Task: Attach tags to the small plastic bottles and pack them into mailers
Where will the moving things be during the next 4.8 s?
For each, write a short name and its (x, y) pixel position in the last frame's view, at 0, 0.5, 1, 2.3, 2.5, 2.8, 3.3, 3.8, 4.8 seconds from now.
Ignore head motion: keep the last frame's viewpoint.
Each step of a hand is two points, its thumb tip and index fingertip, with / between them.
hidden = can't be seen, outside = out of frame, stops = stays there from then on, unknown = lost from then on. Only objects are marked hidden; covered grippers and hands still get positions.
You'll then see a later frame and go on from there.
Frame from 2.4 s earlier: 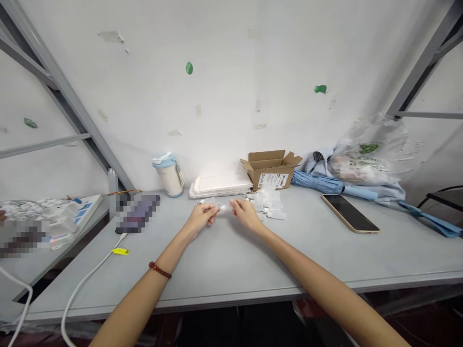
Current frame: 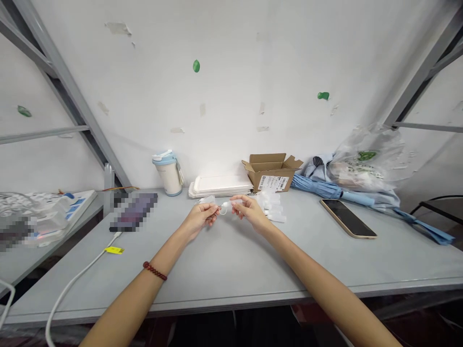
small translucent plastic bottle: (227, 205) (227, 205) (226, 207) (215, 209) (211, 209) (210, 211) (210, 211) (210, 211) hidden
small translucent plastic bottle: hidden hidden hidden hidden hidden hidden hidden (242, 194) (226, 206)
left hand: (221, 207)/(219, 213) (220, 206)/(219, 212) (219, 206)/(217, 213) (209, 210)/(204, 216) (203, 209)/(199, 216) (204, 214)/(196, 219) (201, 211)/(195, 218) (206, 212)/(203, 212) (217, 209)/(215, 213)
right hand: (232, 202)/(230, 201) (232, 202)/(231, 201) (229, 207)/(227, 205) (241, 198)/(238, 198) (251, 197)/(247, 194) (251, 200)/(249, 198) (254, 202)/(250, 199) (248, 196)/(242, 191) (233, 201)/(231, 208)

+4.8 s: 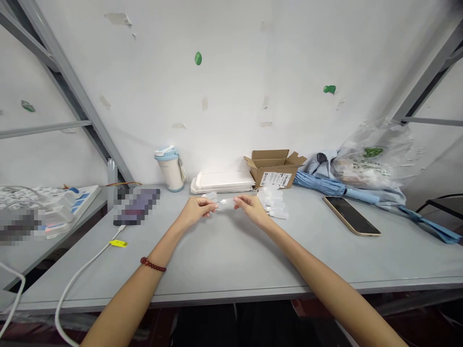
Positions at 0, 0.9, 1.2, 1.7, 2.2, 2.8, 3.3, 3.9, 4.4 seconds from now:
small translucent plastic bottle: (228, 201) (229, 202) (229, 202) (228, 205) (228, 209) (215, 201) (209, 197) hidden hidden
left hand: (219, 205)/(217, 209) (218, 205)/(218, 207) (218, 205)/(218, 207) (220, 208)/(220, 211) (221, 213)/(220, 215) (206, 201)/(204, 204) (200, 190)/(199, 189) (223, 208)/(223, 198) (223, 205)/(222, 213)
right hand: (235, 198)/(233, 204) (235, 198)/(234, 206) (235, 198)/(235, 208) (235, 200)/(235, 209) (234, 203)/(236, 214) (253, 199)/(248, 192) (260, 200)/(255, 196) (239, 198)/(235, 197) (236, 197)/(238, 207)

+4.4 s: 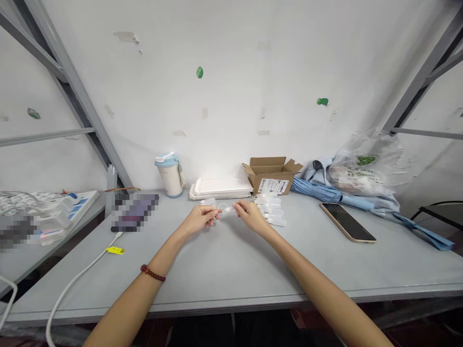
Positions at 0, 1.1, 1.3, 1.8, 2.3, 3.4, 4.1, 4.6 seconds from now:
left hand: (221, 211)/(220, 219) (221, 212)/(221, 219) (221, 212)/(222, 219) (221, 212)/(222, 219) (221, 212)/(222, 218) (223, 215)/(222, 221) (222, 216)/(220, 220) (225, 220)/(223, 224)

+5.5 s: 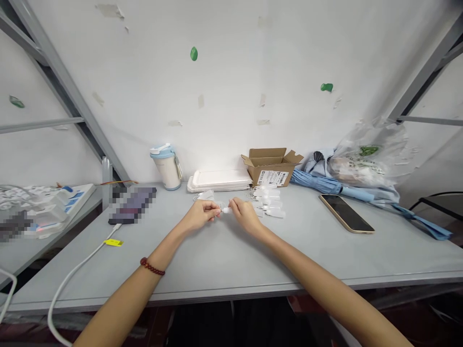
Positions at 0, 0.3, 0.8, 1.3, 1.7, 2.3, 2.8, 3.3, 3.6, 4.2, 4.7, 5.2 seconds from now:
small translucent plastic bottle: (228, 209) (219, 190) (206, 195) hidden hidden hidden hidden hidden hidden hidden hidden hidden
small translucent plastic bottle: hidden hidden hidden (247, 199) (232, 200) (231, 203) (232, 203) (231, 204) (230, 205) (228, 204) (223, 195) (208, 197)
left hand: (223, 212)/(221, 216) (209, 195)/(208, 199) (191, 188)/(191, 183) (204, 194)/(206, 191) (223, 204)/(226, 206) (224, 203)/(227, 206) (224, 203)/(227, 206) (224, 204)/(227, 206) (225, 206)/(226, 212) (225, 207)/(226, 213) (214, 196)/(214, 201) (200, 203)/(196, 213)
right hand: (231, 200)/(229, 209) (232, 194)/(234, 193) (259, 200)/(252, 202) (249, 202)/(246, 202) (234, 199)/(236, 208) (235, 201)/(235, 211) (234, 201)/(235, 211) (234, 201)/(236, 211) (232, 203)/(235, 213) (229, 202)/(228, 205) (231, 198)/(231, 196) (254, 212)/(254, 210)

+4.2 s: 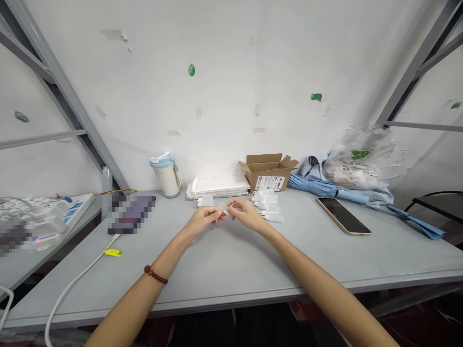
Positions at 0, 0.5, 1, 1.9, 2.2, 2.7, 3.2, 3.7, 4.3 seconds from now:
small translucent plastic bottle: (227, 210) (222, 201) (207, 203) hidden hidden hidden hidden hidden hidden
left hand: (224, 213)/(225, 219) (213, 202)/(213, 207) (199, 209)/(195, 220) (222, 213)/(220, 222) (221, 211)/(221, 216) (222, 208)/(221, 215) (221, 208)/(220, 213) (225, 213)/(222, 220) (224, 213)/(221, 219)
right hand: (227, 208)/(227, 210) (229, 204)/(229, 202) (252, 217)/(253, 215) (235, 205)/(233, 211) (240, 199)/(239, 205) (235, 203)/(233, 209) (235, 204)/(233, 210) (233, 208)/(232, 210) (231, 208)/(230, 211)

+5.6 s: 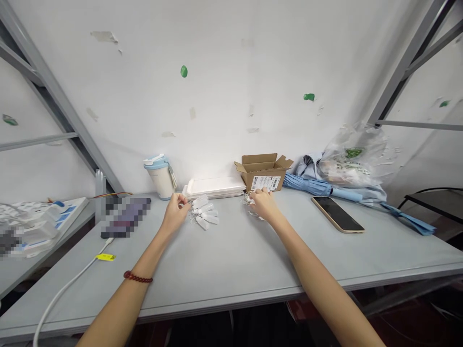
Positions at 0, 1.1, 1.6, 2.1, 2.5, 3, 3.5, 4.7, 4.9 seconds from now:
small translucent plastic bottle: hidden (226, 201) (225, 206) (224, 206) (224, 206) (222, 209) (221, 211) (210, 205) (201, 202)
left hand: (189, 205)/(184, 201) (213, 210)/(213, 200) (212, 208)/(212, 217) (213, 209)/(212, 218) (213, 209)/(212, 218) (214, 211)/(215, 218) (214, 213)/(211, 224) (198, 202)/(197, 206) (181, 195)/(179, 193)
right hand: (252, 204)/(251, 200) (231, 202)/(235, 209) (232, 204)/(239, 212) (231, 204)/(235, 212) (231, 204)/(235, 213) (229, 206)/(233, 215) (226, 209)/(229, 218) (246, 196)/(243, 192) (251, 196)/(249, 188)

